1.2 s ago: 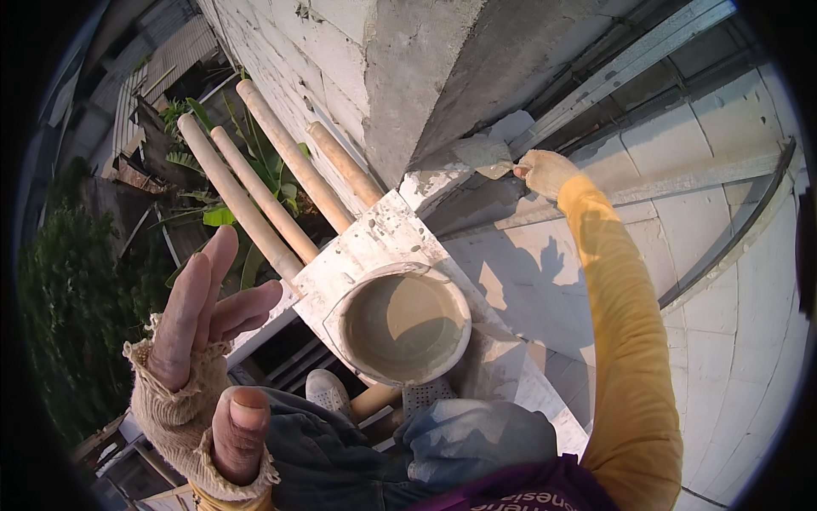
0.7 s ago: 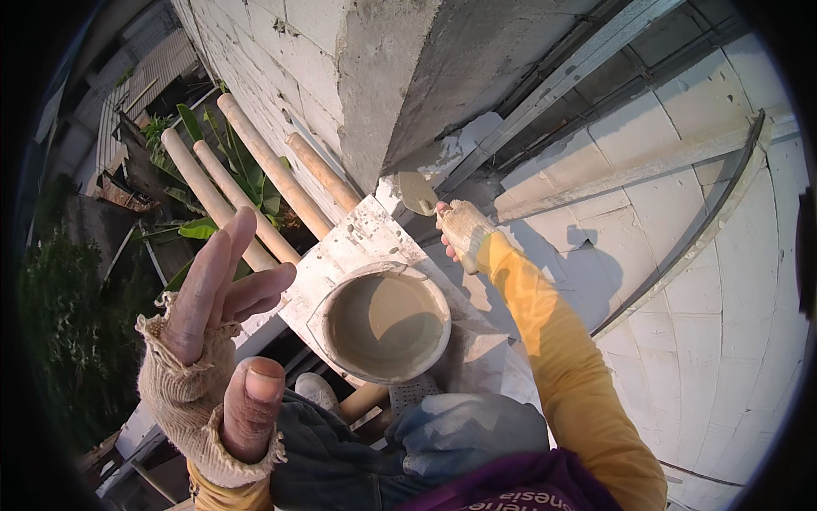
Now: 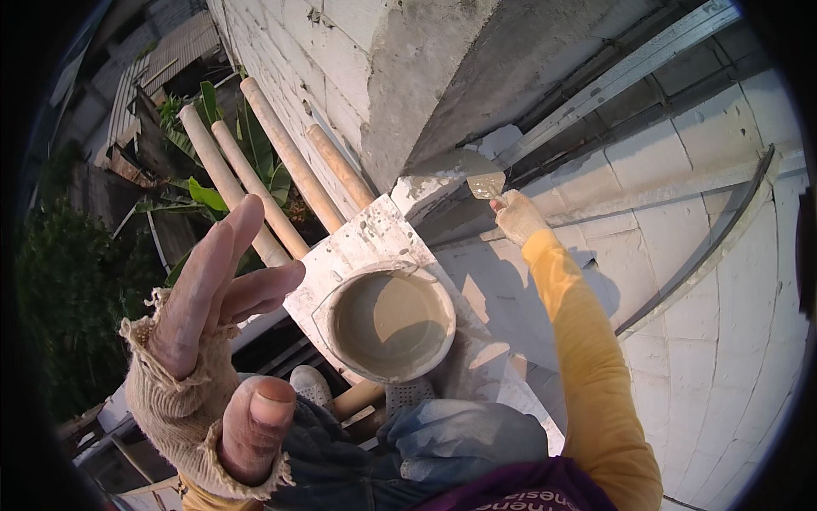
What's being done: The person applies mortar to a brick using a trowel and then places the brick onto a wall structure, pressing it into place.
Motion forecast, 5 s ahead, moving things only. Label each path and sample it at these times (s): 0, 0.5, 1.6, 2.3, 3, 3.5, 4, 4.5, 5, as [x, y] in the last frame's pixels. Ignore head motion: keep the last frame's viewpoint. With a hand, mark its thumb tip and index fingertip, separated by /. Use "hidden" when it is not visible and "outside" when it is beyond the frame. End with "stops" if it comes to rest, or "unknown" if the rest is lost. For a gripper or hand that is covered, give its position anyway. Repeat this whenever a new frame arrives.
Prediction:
mortar trowel with wooden handle: [485, 183] [432, 214] [422, 305] [395, 328] [418, 324] [407, 331] [371, 363] stops
left hand: [285, 391]/[200, 214] [296, 354]/[216, 187] [459, 442]/[444, 388] outside outside outside outside unknown
right hand: [496, 206]/[503, 208] [450, 241]/[462, 237] [484, 342]/[471, 317] [445, 368]/[452, 354] [488, 353]/[485, 341] [452, 349]/[460, 341] [480, 410]/[474, 409] [530, 392]/[523, 418] [73, 403]/[99, 366]

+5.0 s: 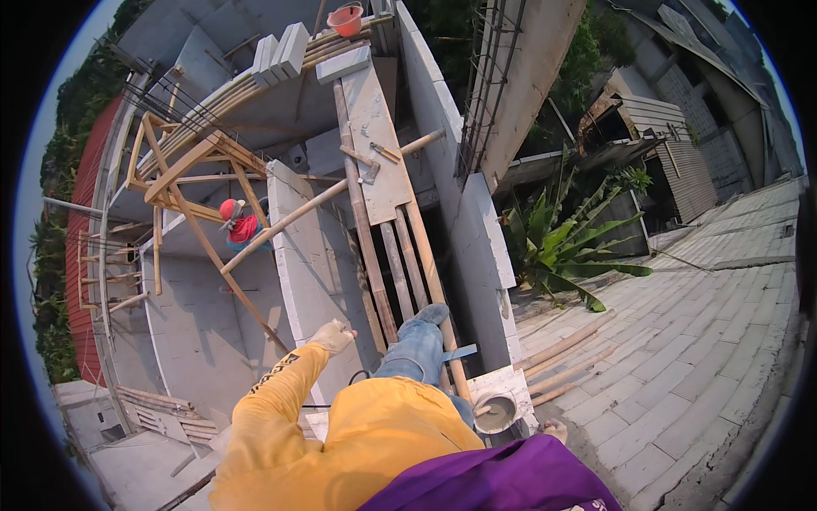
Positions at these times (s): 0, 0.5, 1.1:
left hand: [355, 335]/[343, 328] [350, 290]/[340, 283] [341, 304]/[335, 302]
right hand: [549, 424]/[548, 420] [539, 426]/[537, 420] [542, 410]/[538, 404]

